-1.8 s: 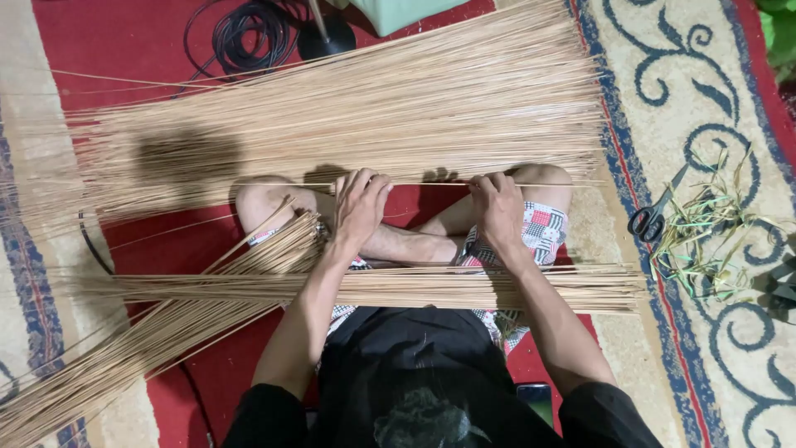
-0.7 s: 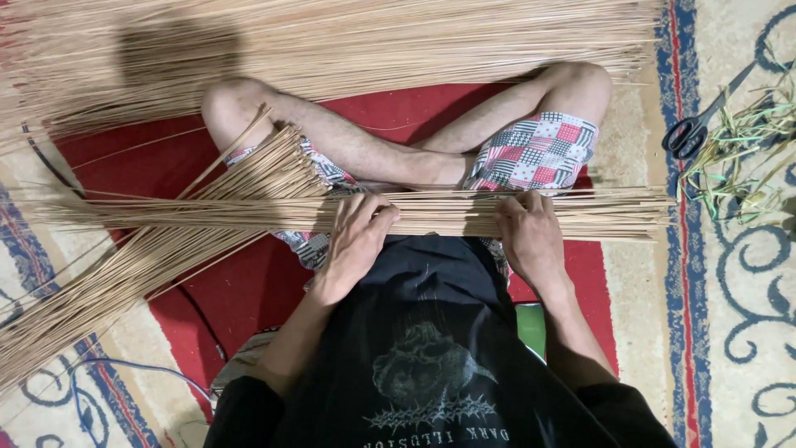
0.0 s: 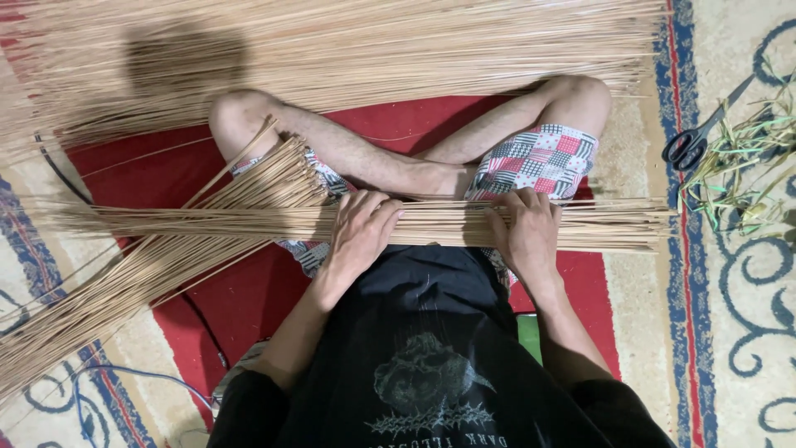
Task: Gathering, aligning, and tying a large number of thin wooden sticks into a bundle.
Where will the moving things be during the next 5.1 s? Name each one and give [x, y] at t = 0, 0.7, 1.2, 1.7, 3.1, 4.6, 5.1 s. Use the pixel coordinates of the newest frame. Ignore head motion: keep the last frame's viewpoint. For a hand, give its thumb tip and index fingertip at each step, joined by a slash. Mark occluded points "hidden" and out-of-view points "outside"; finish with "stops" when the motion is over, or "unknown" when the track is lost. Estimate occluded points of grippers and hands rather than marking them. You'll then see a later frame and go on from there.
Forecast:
left hand: [402, 213]/[399, 207] [396, 94]/[394, 86] [388, 91]/[388, 85] [388, 93]/[388, 88] [393, 221]/[398, 221] [398, 78]/[397, 74] [394, 94]/[390, 83]
right hand: [488, 216]/[497, 207] [476, 95]/[485, 90] [476, 77]/[475, 78] [478, 81]/[479, 81] [496, 227]/[492, 214] [470, 82]/[469, 77] [464, 82]/[466, 79]

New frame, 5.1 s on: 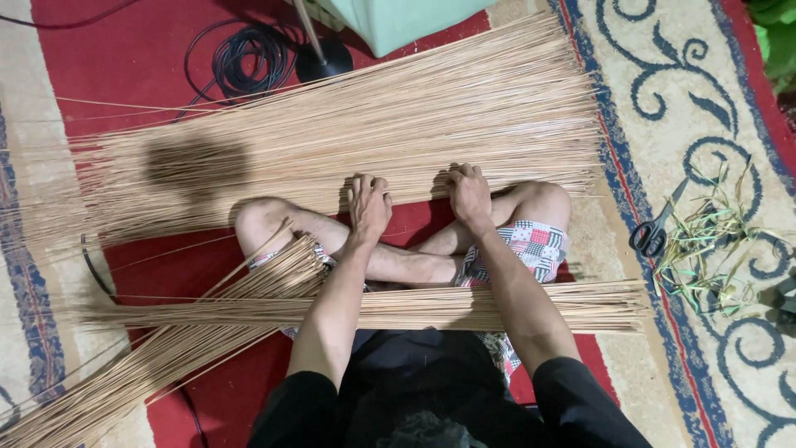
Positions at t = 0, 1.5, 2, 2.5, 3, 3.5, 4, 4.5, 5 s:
thin wooden stick: hidden hidden hidden hidden hidden hidden hidden [385, 173] [381, 218]
left hand: [389, 197]/[386, 188] [392, 290]/[397, 287] [391, 307]/[390, 306] [394, 294]/[394, 291] [396, 201]/[394, 193] [388, 189]/[386, 183] [387, 189]/[387, 186] [389, 178]/[388, 175] [388, 224]/[392, 220]
right hand: [447, 187]/[448, 184] [480, 285]/[475, 280] [472, 303]/[471, 301] [465, 289]/[473, 278] [453, 210]/[457, 202] [451, 184]/[452, 180] [450, 181]/[449, 180] [453, 174]/[457, 172] [478, 218]/[478, 215]

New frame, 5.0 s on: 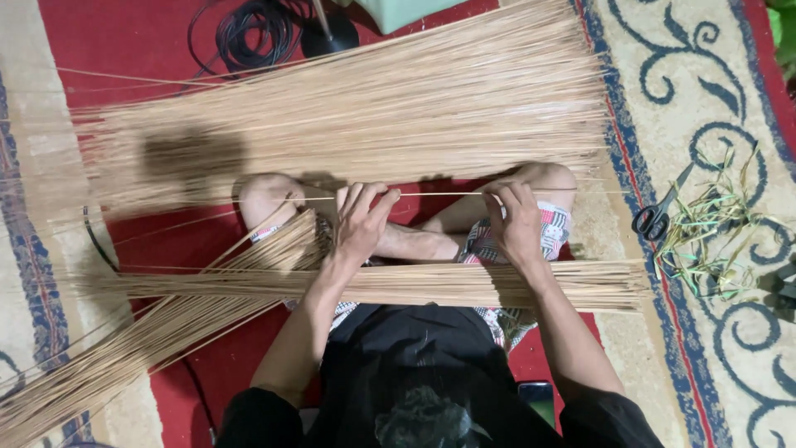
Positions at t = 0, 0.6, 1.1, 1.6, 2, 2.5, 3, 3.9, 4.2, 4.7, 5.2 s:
thin wooden stick: [386, 194] [388, 265] hidden hidden hidden hidden hidden hidden hidden hidden hidden
thin wooden stick: hidden hidden hidden hidden hidden hidden hidden [383, 156] [381, 192] [383, 263] hidden
left hand: [393, 200]/[397, 196] [381, 273]/[386, 271] [392, 272]/[390, 267] [397, 202]/[398, 198] [386, 173]/[387, 168] [380, 171]/[382, 167] [379, 171]/[384, 167] [399, 162]/[400, 157] [387, 200]/[389, 193] [390, 266]/[387, 262] [396, 269]/[391, 265]
right hand: [483, 196]/[483, 192] [482, 277]/[479, 273] [487, 275]/[483, 269] [448, 203]/[448, 193] [453, 167]/[452, 162] [454, 167]/[452, 164] [451, 166]/[451, 166] [469, 160]/[470, 157] [479, 186]/[481, 183] [481, 269]/[477, 262] [479, 280]/[481, 266]

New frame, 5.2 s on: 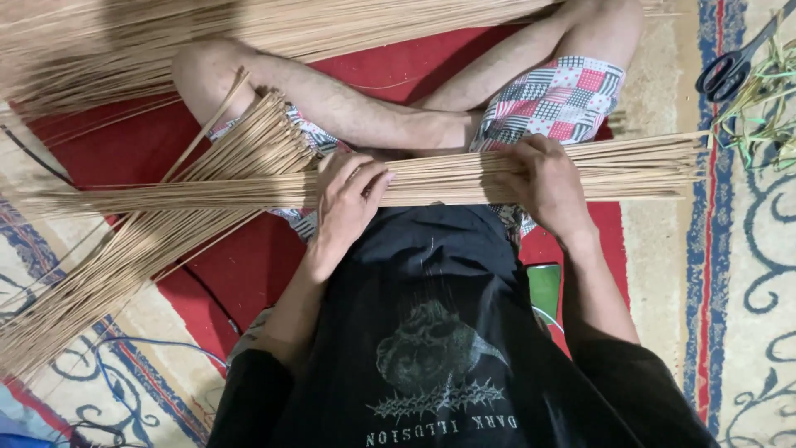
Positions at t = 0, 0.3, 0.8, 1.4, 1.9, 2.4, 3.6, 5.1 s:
bundle of thin wooden sticks: [388, 184] [400, 179] [411, 181] [383, 187] [383, 187] [383, 187] [387, 184] [387, 181]
left hand: [393, 174]/[386, 170] [403, 159]/[397, 151] [405, 181]/[400, 173] [412, 120]/[404, 107] [379, 20]/[377, 8] [381, 22]/[380, 13] [384, 172]/[385, 167] [379, 20]/outside
right hand: [498, 176]/[502, 157] [496, 168]/[500, 142] [500, 172]/[504, 158] [490, 112]/[498, 95] [466, 7]/outside [466, 7]/[469, 3] [517, 164]/[508, 158] [466, 8]/outside

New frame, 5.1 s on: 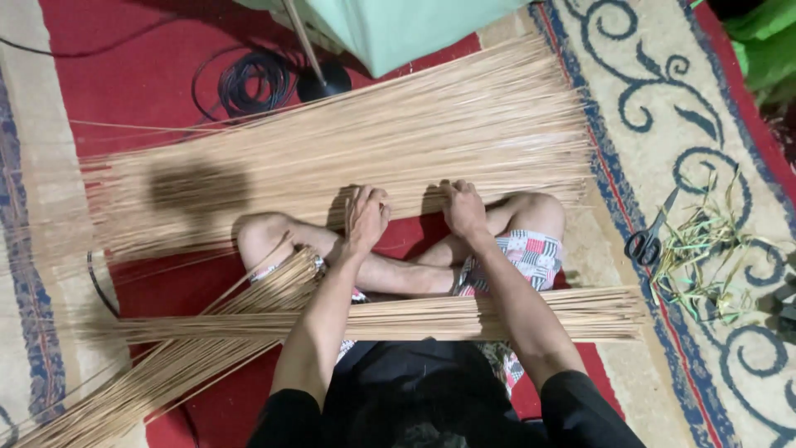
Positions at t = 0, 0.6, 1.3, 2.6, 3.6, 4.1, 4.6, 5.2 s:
thin wooden stick: hidden hidden hidden hidden hidden hidden [376, 191] [372, 225]
left hand: [387, 207]/[386, 196] [389, 219]/[389, 202] [388, 205]/[389, 201] [371, 310]/[368, 307] [389, 208]/[387, 198] [388, 208]/[386, 199] [386, 196]/[388, 191] [385, 231]/[385, 221]
right hand: [446, 202]/[442, 192] [448, 198]/[443, 192] [442, 196]/[444, 195] [478, 308]/[478, 303] [449, 200]/[447, 195] [445, 198]/[444, 197] [449, 189]/[449, 187] [475, 225]/[476, 221]

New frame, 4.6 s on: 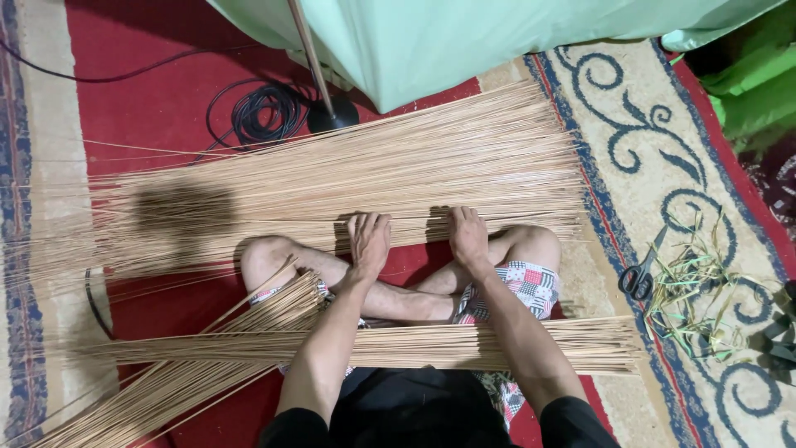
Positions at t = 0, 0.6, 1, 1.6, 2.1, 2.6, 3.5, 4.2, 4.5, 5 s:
thin wooden stick: [379, 219] [377, 250] [386, 323] hidden hidden hidden hidden hidden hidden hidden
thin wooden stick: hidden hidden hidden hidden hidden hidden [380, 227] [382, 272] [385, 320] [384, 325]
left hand: [389, 224]/[391, 219] [389, 257]/[390, 247] [385, 326]/[384, 321] [381, 332]/[375, 329] [393, 262]/[390, 259] [383, 244]/[381, 239] [381, 235]/[378, 232] [389, 279]/[387, 273] [385, 326]/[386, 322] [385, 334]/[382, 330]
right hand: [450, 219]/[449, 217] [475, 254]/[476, 250] [483, 323]/[480, 320] [477, 326]/[476, 318] [451, 257]/[454, 250] [451, 230]/[449, 230] [454, 227]/[455, 225] [478, 280]/[477, 276] [477, 319]/[475, 315] [468, 335]/[469, 329]

